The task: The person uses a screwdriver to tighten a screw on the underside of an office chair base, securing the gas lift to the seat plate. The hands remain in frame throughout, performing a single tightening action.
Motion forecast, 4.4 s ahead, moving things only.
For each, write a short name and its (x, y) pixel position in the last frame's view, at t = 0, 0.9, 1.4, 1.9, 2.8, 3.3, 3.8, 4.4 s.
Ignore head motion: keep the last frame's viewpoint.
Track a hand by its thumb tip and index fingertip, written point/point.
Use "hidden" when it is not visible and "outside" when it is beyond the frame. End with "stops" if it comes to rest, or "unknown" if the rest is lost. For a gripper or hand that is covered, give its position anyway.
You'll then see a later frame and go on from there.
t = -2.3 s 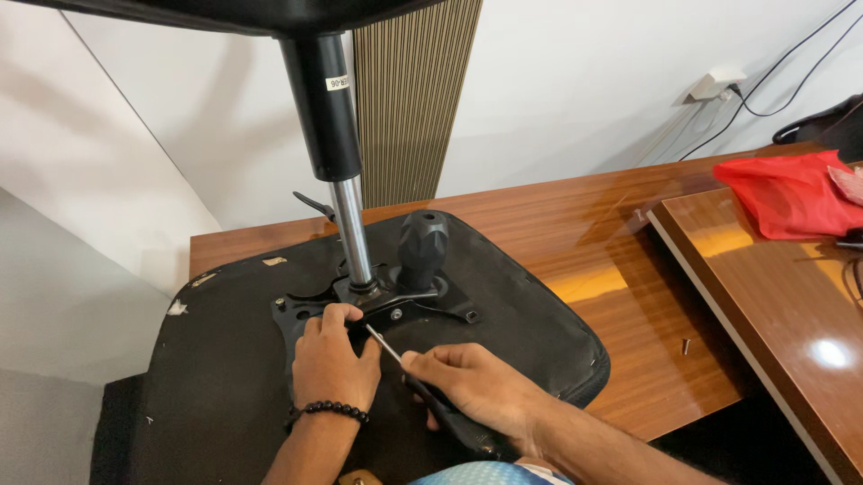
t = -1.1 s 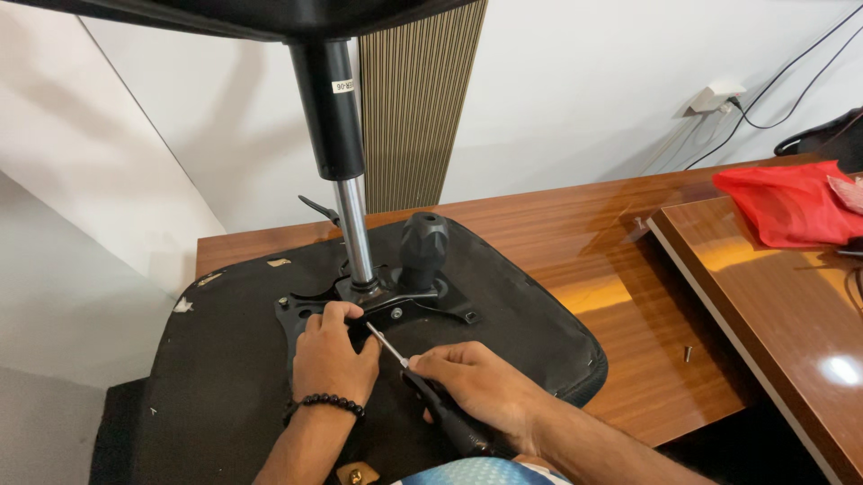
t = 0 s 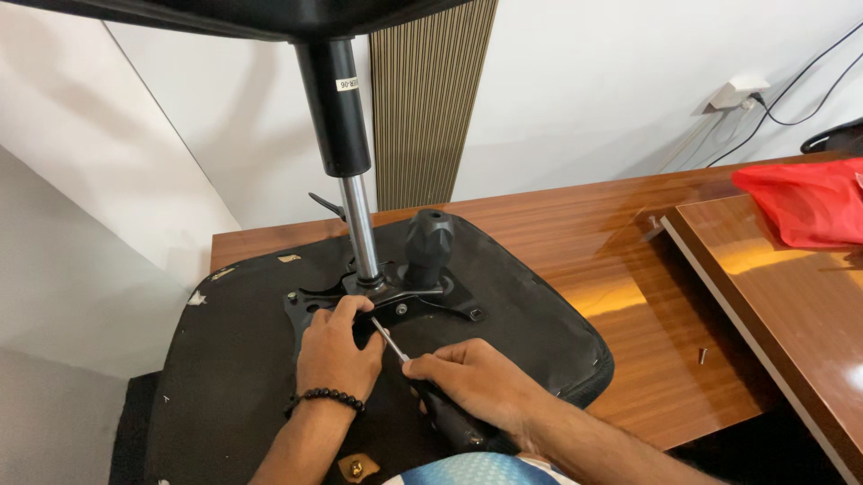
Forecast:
right hand: (410, 366)/(417, 398) (403, 384)/(417, 412) (395, 394)/(416, 422) (398, 403)/(428, 406) (408, 382)/(422, 398) (411, 368)/(414, 406) (413, 366)/(406, 391) (396, 377)/(397, 396)

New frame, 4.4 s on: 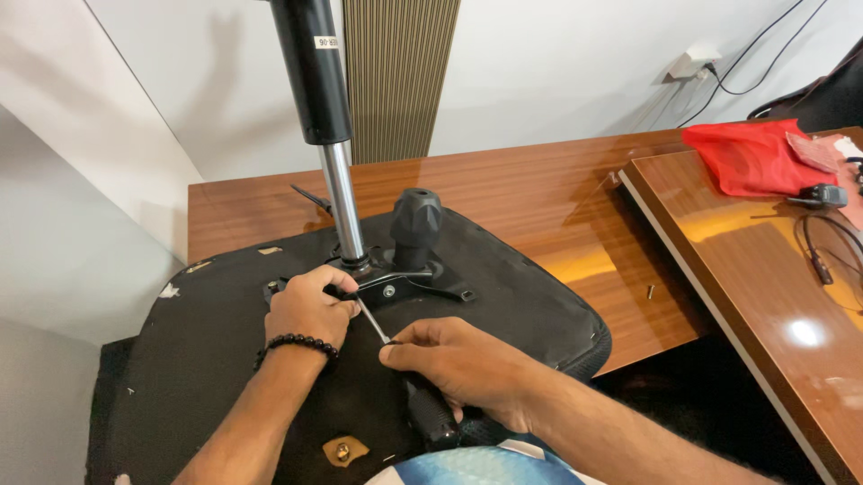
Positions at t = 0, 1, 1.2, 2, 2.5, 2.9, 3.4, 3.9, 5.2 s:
black-handled screwdriver: (410, 377) (413, 365) (417, 370) (411, 370) (415, 359) stops
left hand: (357, 305)/(354, 293) (386, 311)/(355, 292) (383, 311)/(358, 279) (368, 308)/(357, 284) (361, 308)/(356, 282) (362, 306)/(355, 284) (359, 304)/(355, 284) (375, 310)/(352, 285) (384, 311)/(353, 284)
right hand: (383, 352)/(384, 372) (400, 328)/(381, 340) (385, 343)/(396, 349) (377, 349)/(392, 350) (397, 315)/(397, 353) (384, 341)/(382, 345) (385, 334)/(387, 340) (401, 326)/(382, 344) (390, 332)/(390, 339)

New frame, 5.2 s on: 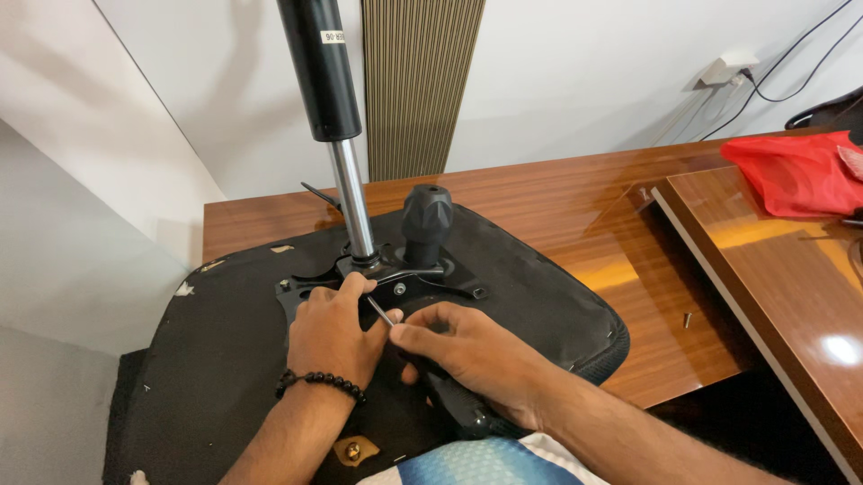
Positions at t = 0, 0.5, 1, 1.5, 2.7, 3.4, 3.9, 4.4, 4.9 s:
left hand: (398, 315)/(367, 287) (395, 314)/(367, 288) (394, 313)/(367, 288) (394, 314)/(368, 290) (410, 323)/(367, 290) (400, 318)/(366, 289) (397, 318)/(357, 290) (397, 318)/(346, 300) (390, 315)/(346, 305)
right hand: (403, 334)/(403, 342) (411, 327)/(409, 362) (400, 335)/(396, 374) (387, 346)/(424, 380) (385, 343)/(415, 388) (390, 344)/(414, 368) (400, 339)/(420, 366) (395, 346)/(420, 365) (408, 329)/(414, 371)

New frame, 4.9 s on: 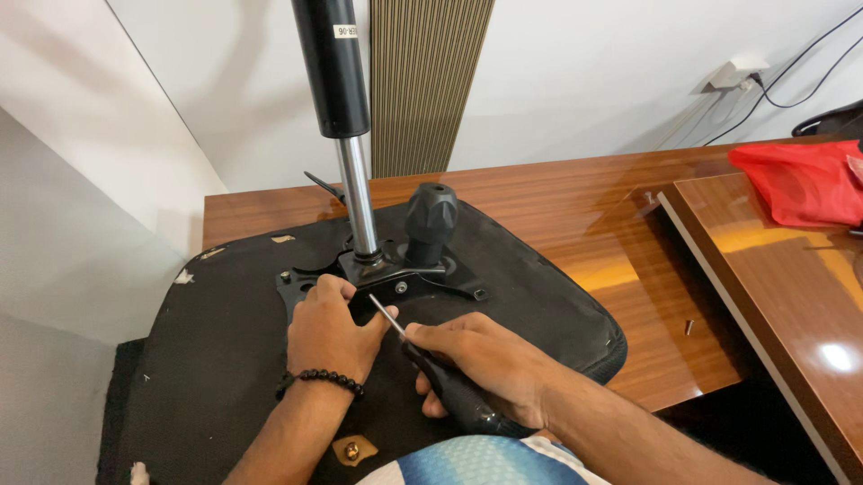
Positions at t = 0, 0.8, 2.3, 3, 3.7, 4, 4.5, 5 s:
left hand: (393, 311)/(348, 299) (386, 308)/(347, 296) (367, 304)/(351, 293) (387, 311)/(350, 298) (383, 309)/(348, 296) stops

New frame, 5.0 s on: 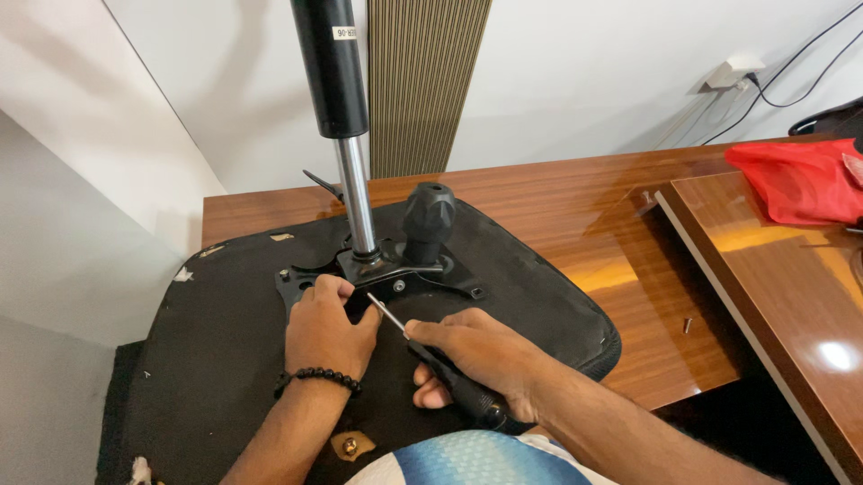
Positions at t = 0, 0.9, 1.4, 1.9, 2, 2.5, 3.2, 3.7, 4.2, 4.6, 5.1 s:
right hand: (415, 322)/(419, 359) (405, 329)/(423, 352) (419, 317)/(415, 365) (409, 333)/(417, 358) (411, 327)/(417, 360) (402, 340)/(419, 355) (407, 344)/(416, 364) (406, 336)/(421, 360) (417, 321)/(418, 363) (420, 317)/(419, 367) (414, 334)/(427, 354)

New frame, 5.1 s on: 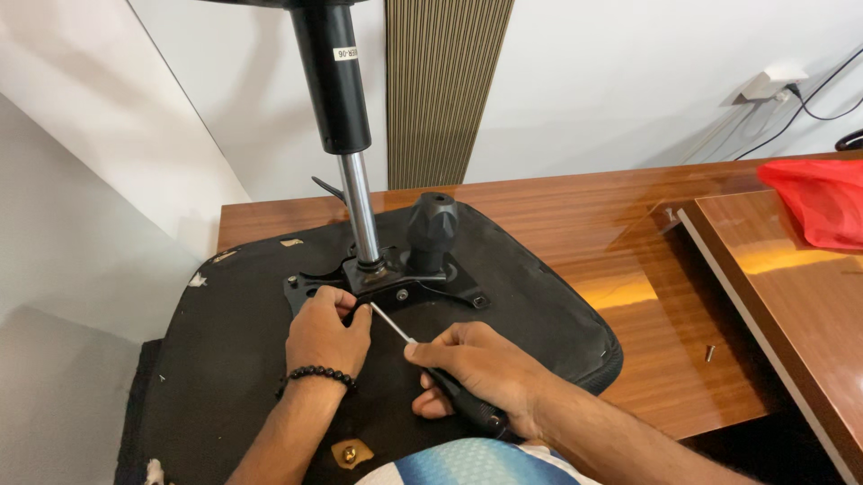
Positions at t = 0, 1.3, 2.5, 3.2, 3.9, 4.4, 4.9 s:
black-handled screwdriver: (436, 372) (438, 370) (420, 370) (401, 379) (410, 373) stops
left hand: (366, 308)/(349, 305) (365, 306)/(350, 306) (394, 321)/(368, 286) stops
right hand: (412, 344)/(425, 364) (414, 341)/(423, 364) (404, 327)/(407, 377) (372, 344)/(376, 376) (388, 350)/(410, 391) (386, 335)/(398, 394) (386, 342)/(397, 388)

